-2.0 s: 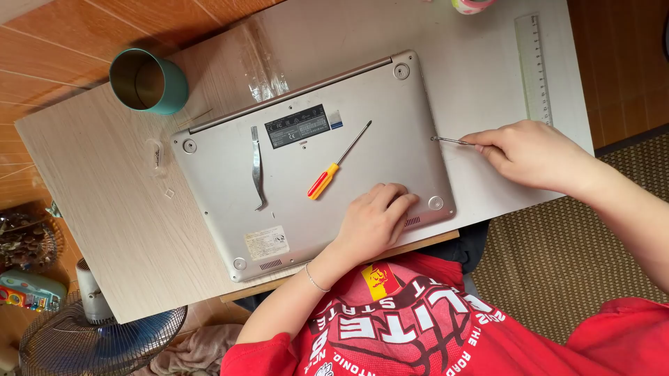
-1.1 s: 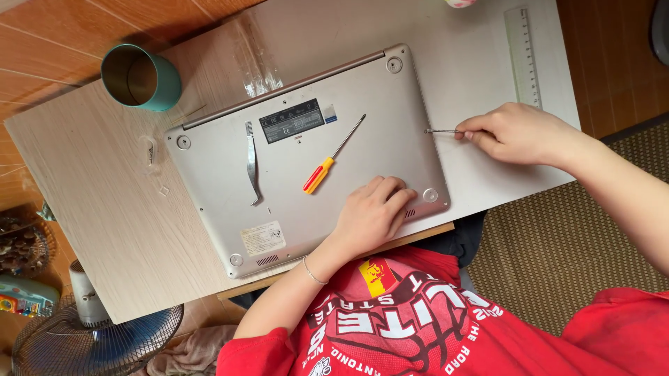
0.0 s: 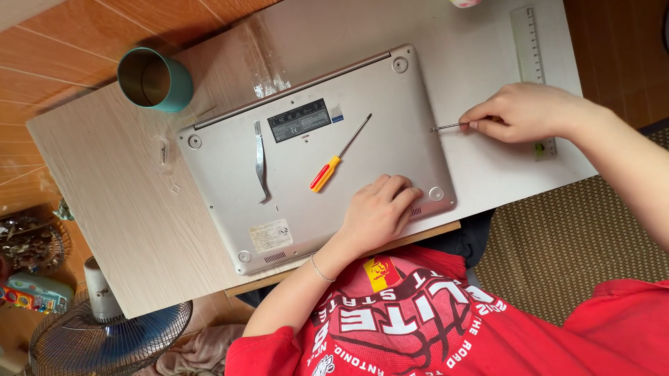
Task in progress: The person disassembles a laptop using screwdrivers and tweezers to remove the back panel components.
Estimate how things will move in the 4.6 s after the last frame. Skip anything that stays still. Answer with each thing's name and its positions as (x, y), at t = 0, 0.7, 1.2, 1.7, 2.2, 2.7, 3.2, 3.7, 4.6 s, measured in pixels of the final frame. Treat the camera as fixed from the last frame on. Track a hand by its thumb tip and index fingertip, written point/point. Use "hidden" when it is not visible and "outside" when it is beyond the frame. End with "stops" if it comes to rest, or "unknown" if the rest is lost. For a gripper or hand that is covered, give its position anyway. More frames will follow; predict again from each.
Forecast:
screwdriver with red and yellow handle: (339, 157) (339, 157) (339, 157) (339, 157) (339, 157) (339, 157) (352, 160) (409, 128) hidden
screwdriver with blue and yellow handle: (473, 123) (481, 124) (484, 124) (491, 142) (523, 136) (522, 140) (486, 93) (503, 113) (503, 113)
left hand: (411, 207)/(417, 193) (431, 139)/(424, 131) (422, 140)/(426, 130) (431, 138)/(437, 126) (441, 122)/(447, 118) (396, 158)/(405, 142) (344, 170)/(348, 143) (397, 144)/(398, 139) (466, 119)/(464, 110)
right hand: (476, 129)/(464, 130) (470, 132)/(457, 131) (469, 132)/(457, 132) (471, 148)/(473, 148) (492, 140)/(488, 139) (480, 142)/(477, 140) (463, 92)/(469, 74) (449, 146)/(445, 130) (436, 147)/(447, 131)

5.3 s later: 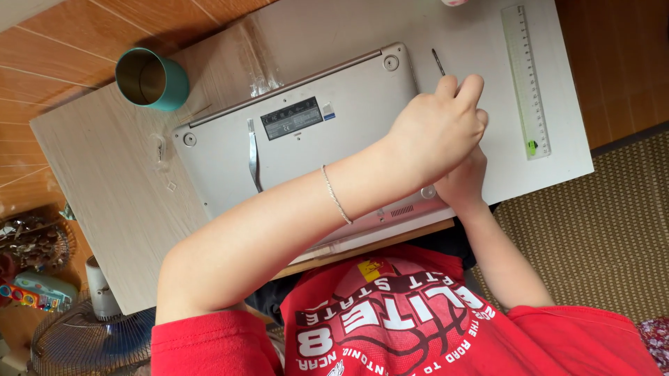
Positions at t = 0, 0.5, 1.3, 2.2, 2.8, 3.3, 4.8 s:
screwdriver with red and yellow handle: hidden hidden hidden hidden hidden (349, 156) (316, 189)
left hand: (464, 134)/(466, 125) (438, 129)/(436, 127) (438, 127)/(441, 116) (428, 127)/(425, 125) (420, 123)/(417, 119) (332, 139)/(336, 156) (292, 181)/(308, 190)
right hand: (428, 147)/(440, 130) (431, 149)/(437, 143) (434, 147)/(436, 143) (434, 147)/(436, 143) (436, 147)/(434, 138) (432, 139)/(429, 128) (429, 131)/(436, 132)

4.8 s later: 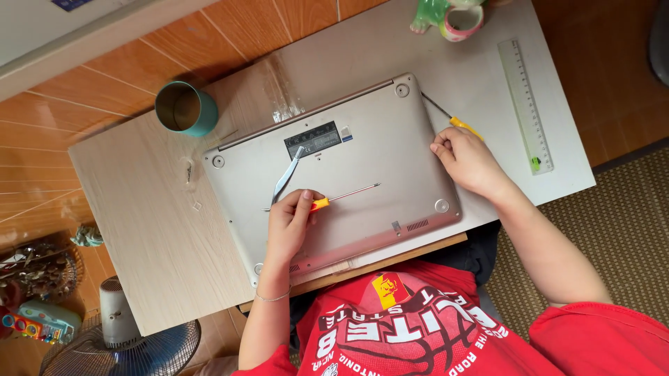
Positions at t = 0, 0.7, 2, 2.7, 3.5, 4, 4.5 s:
screwdriver with red and yellow handle: (330, 200) (327, 197) (347, 164) (341, 159) stops
screwdriver with blue and yellow handle: (453, 118) (453, 118) (451, 127) (396, 152) (426, 107) (427, 101) (427, 95)
left hand: (308, 192)/(322, 201) (307, 190)/(321, 198) (346, 175)/(336, 160) (371, 183)/(376, 157) (392, 168)/(392, 164) (417, 170)/(417, 159) (402, 165)/(400, 161)
right hand: (434, 145)/(441, 147) (437, 145)/(439, 152) (457, 142)/(466, 130) (452, 154)/(444, 145) (438, 155)/(430, 141) stops

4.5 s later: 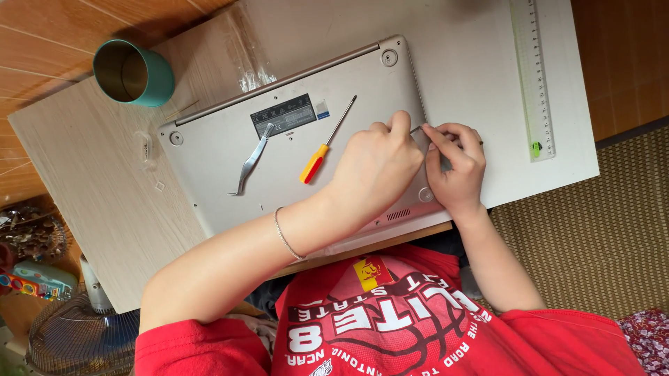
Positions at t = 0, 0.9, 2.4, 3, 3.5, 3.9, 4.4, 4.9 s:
screwdriver with blue and yellow handle: (406, 136) hidden hidden (387, 155) (372, 177) (359, 188) (143, 252) (119, 287)
left hand: (392, 158)/(391, 154) (405, 169)/(408, 145) (430, 158)/(433, 146) (380, 154)/(382, 152) (377, 166)/(388, 152) (374, 177)/(380, 159) (169, 234)/(159, 225) (207, 222)/(188, 209)
right hand: (435, 145)/(426, 127) (429, 146)/(426, 128) (416, 138)/(428, 144) (424, 147)/(420, 130) (436, 149)/(441, 122) (425, 154)/(434, 125) (424, 140)/(425, 123) (439, 141)/(435, 136)

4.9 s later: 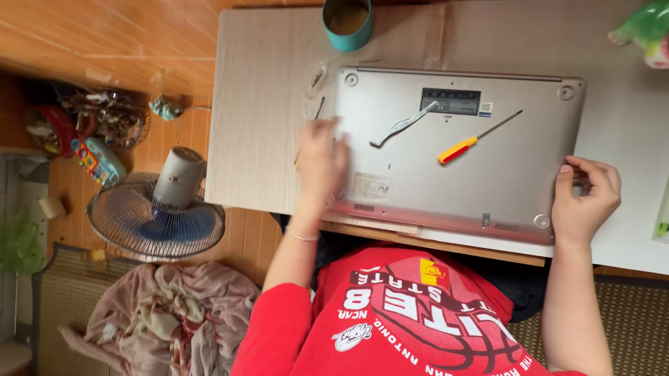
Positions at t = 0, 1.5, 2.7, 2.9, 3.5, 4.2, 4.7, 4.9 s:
silver laptop: (452, 153) (452, 153) (482, 138) (479, 140) (480, 169) (510, 135) (497, 138) (496, 119)
screwdriver with red and yellow handle: (477, 138) (267, 124) (367, 121) (387, 121) (417, 244) (392, 197) (374, 164) (380, 169)
curved metal tweezers: (402, 125) (269, 113) (274, 125) stops
left hand: (345, 138)/(339, 120) (271, 123)/(264, 119) (384, 168)/(378, 150) (388, 117)/(378, 99) (415, 241)/(408, 202) (396, 139)/(390, 115) (377, 159)/(355, 141) (378, 164)/(355, 144)
right hand: (568, 175)/(568, 169) (571, 176)/(568, 166) (551, 190)/(629, 171) (496, 224)/(544, 203) (503, 180)/(535, 137) (562, 184)/(625, 150) (569, 193)/(618, 172) (584, 155)/(615, 134)

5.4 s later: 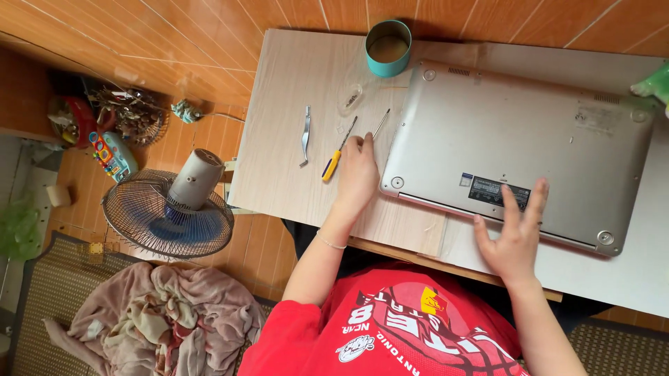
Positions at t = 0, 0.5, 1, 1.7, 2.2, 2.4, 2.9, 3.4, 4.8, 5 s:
screwdriver with blue and yellow handle: (340, 150) (340, 141) (368, 217) (367, 218) (368, 215) (368, 216) (370, 212) (369, 211) (374, 202) (376, 202)
left hand: (367, 155)/(367, 133) (336, 165)/(336, 142) (362, 230)/(365, 213) (359, 236)/(365, 218) (365, 234)/(367, 214) (365, 234)/(368, 214) (368, 229)/(367, 209) (368, 231)/(367, 205) (374, 221)/(372, 195) (374, 220)/(372, 192)
right hand: (479, 216)/(507, 187) (463, 216)/(508, 177) (446, 205)/(478, 161) (397, 191)/(402, 153) (395, 190)/(401, 153) stops

